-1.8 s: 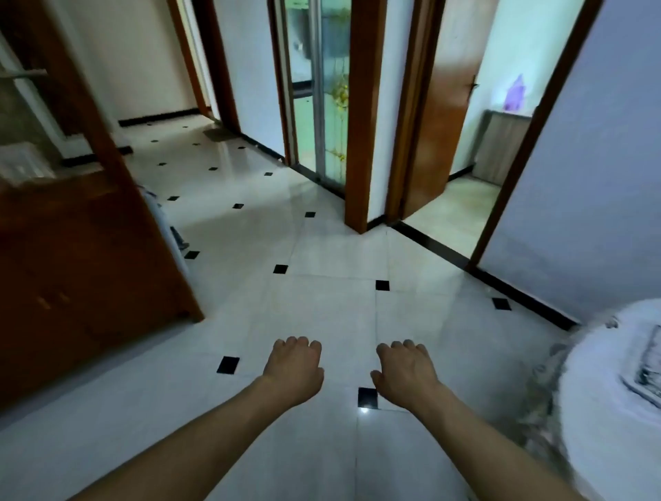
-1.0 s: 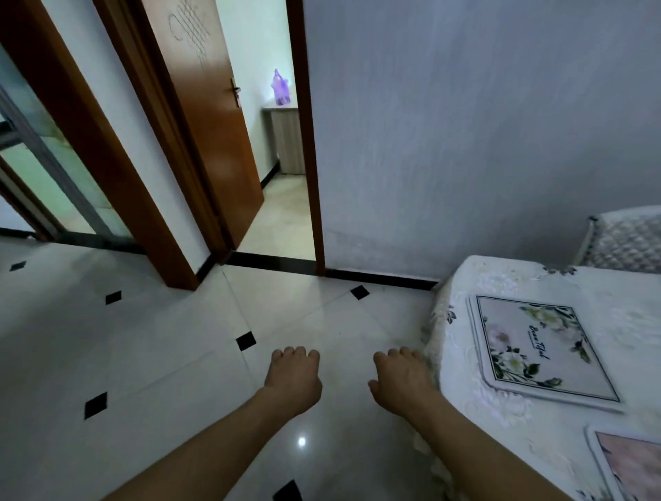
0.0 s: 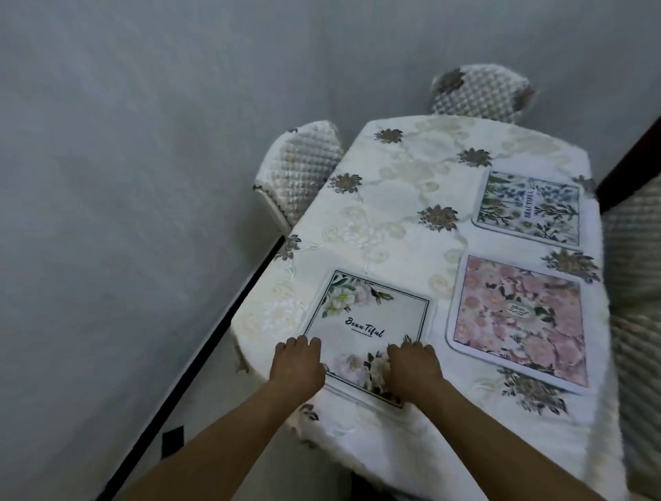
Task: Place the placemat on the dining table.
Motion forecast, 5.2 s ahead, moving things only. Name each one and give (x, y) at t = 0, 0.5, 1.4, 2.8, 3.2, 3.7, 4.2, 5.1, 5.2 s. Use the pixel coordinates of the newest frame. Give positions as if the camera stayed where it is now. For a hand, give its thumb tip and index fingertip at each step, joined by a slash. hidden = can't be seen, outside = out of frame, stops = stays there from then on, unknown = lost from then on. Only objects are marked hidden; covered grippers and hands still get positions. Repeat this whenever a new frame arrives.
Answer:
white floral placemat with 'BeauTiful' script: (365, 333) (364, 332) (363, 330) outside outside outside outside outside outside
left hand: (316, 364)/(310, 350) (314, 332)/(314, 315) (316, 302)/(330, 295) outside outside outside outside outside outside
right hand: (391, 374)/(394, 358) (395, 360)/(410, 349) (417, 360)/(418, 338) outside outside outside outside outside outside

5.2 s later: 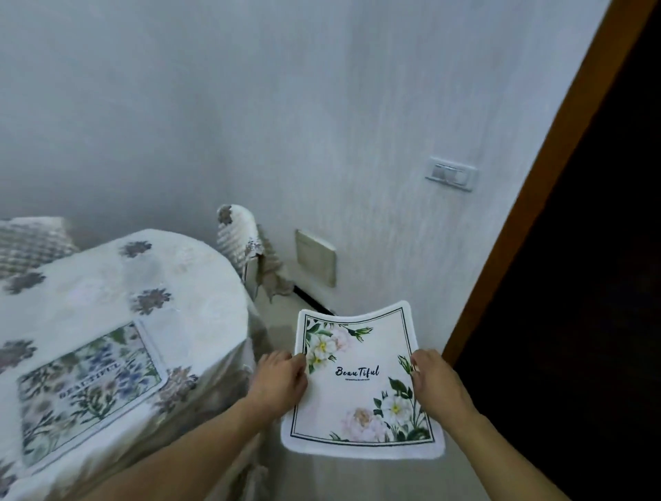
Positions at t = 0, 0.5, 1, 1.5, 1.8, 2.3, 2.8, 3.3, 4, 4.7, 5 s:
white floral placemat with 'BeauTiful' script: (359, 380) (326, 276) (273, 207) (207, 199) (188, 203) (184, 227) (176, 250) (175, 258) (176, 263) stops
left hand: (302, 373)/(297, 374) (287, 278)/(283, 279) (243, 214)/(240, 215) (183, 212)/(180, 213) (172, 219)/(171, 220) (192, 245)/(193, 246) (187, 268)/(189, 271) (206, 264)/(197, 271) (210, 262)/(200, 275) (151, 279)/(133, 290) (158, 283)/(140, 296)
right hand: (418, 372)/(415, 369) (366, 266)/(365, 266) (299, 200)/(298, 199) (224, 187)/(222, 187) (196, 194)/(193, 194) (172, 217)/(170, 221) (168, 238)/(167, 240) (182, 244)/(173, 249) (191, 246)/(177, 254) (153, 275)/(129, 282) (141, 267)/(123, 273)

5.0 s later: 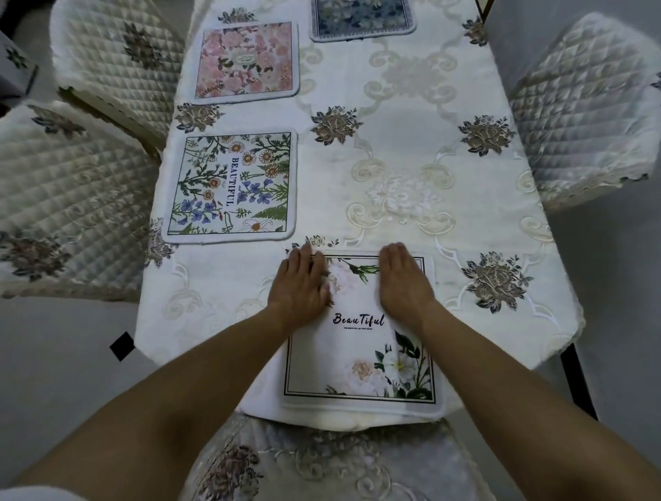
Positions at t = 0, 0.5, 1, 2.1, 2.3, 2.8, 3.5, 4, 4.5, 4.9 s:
left hand: (325, 283)/(315, 253) (319, 369)/(298, 332) (306, 387)/(300, 349) outside outside outside outside outside outside outside
right hand: (390, 273)/(390, 243) (411, 406)/(415, 375) (406, 413)/(401, 390) outside outside outside outside outside outside outside

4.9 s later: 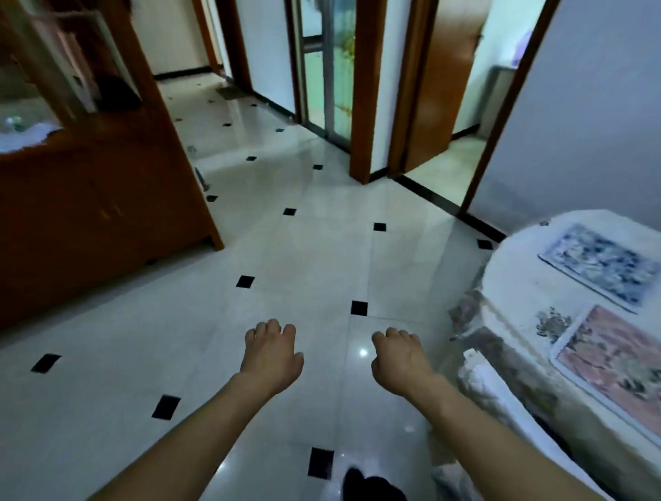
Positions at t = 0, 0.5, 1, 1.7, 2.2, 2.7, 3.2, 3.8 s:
blue floral placemat with lettered border: (603, 264) (603, 264) (603, 264) (603, 264) (603, 264) (599, 262) (601, 258) (640, 237)
left hand: (300, 351)/(288, 335) (345, 230)/(337, 223) (405, 184)/(402, 181) (534, 185)/(539, 185) (595, 216)/(609, 220) (607, 234)/(620, 234) (615, 228)/(624, 232) (660, 212)/outside
right hand: (383, 358)/(382, 349) (394, 237)/(394, 235) (449, 199)/(451, 199) (560, 221)/(566, 225) (582, 252)/(591, 264) (581, 263)/(584, 272) (597, 270)/(602, 276) (646, 243)/(659, 252)

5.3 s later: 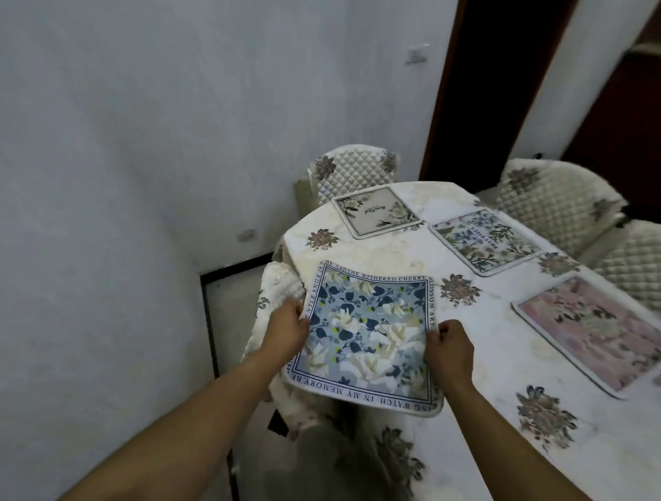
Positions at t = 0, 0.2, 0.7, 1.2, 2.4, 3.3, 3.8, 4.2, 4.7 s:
blue floral placemat with lettered border: (366, 337) (364, 321) (380, 296) (375, 285) (382, 301) stops
left hand: (306, 317)/(303, 317) (308, 290)/(302, 287) (340, 255)/(337, 253) (351, 241)/(349, 237) (357, 297)/(371, 288) (404, 275)/(416, 268) (380, 269)/(387, 257) (340, 282)/(349, 269) (346, 252)/(351, 248)
right hand: (434, 328)/(438, 337) (428, 325)/(431, 336) (430, 312)/(430, 320) (402, 306)/(399, 311) (359, 299)/(378, 298) (407, 275)/(422, 273) (412, 303)/(434, 302) (356, 324)/(379, 327) (355, 287)/(362, 294)

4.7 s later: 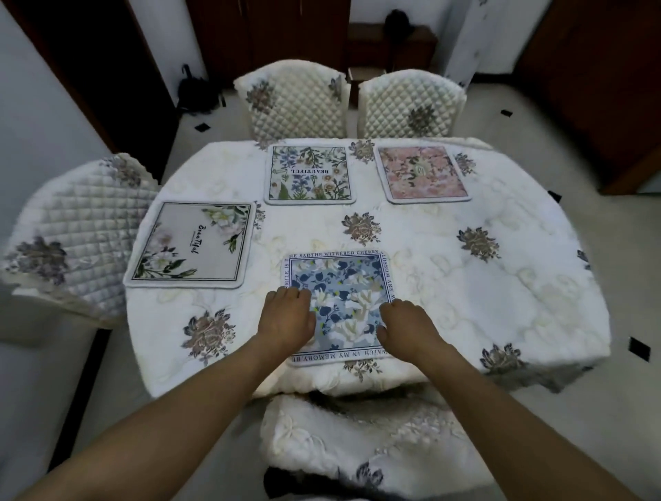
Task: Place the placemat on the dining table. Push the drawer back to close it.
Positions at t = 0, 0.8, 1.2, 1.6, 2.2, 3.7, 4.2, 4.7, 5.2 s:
left hand: (311, 311)/(302, 302) (391, 310)/(380, 297) (487, 303)/(473, 294) (538, 296)/(522, 287) (651, 256)/(634, 252) (611, 83)/(601, 84) (531, 47)/(522, 50) (475, 12)/(467, 15) outside/(413, 3)
right hand: (378, 324)/(387, 320) (478, 309)/(482, 305) (583, 302)/(583, 297) (642, 313)/(642, 311) outside (647, 77)/(652, 77) (566, 47)/(571, 47) (507, 18)/(511, 17) outside/(449, 1)

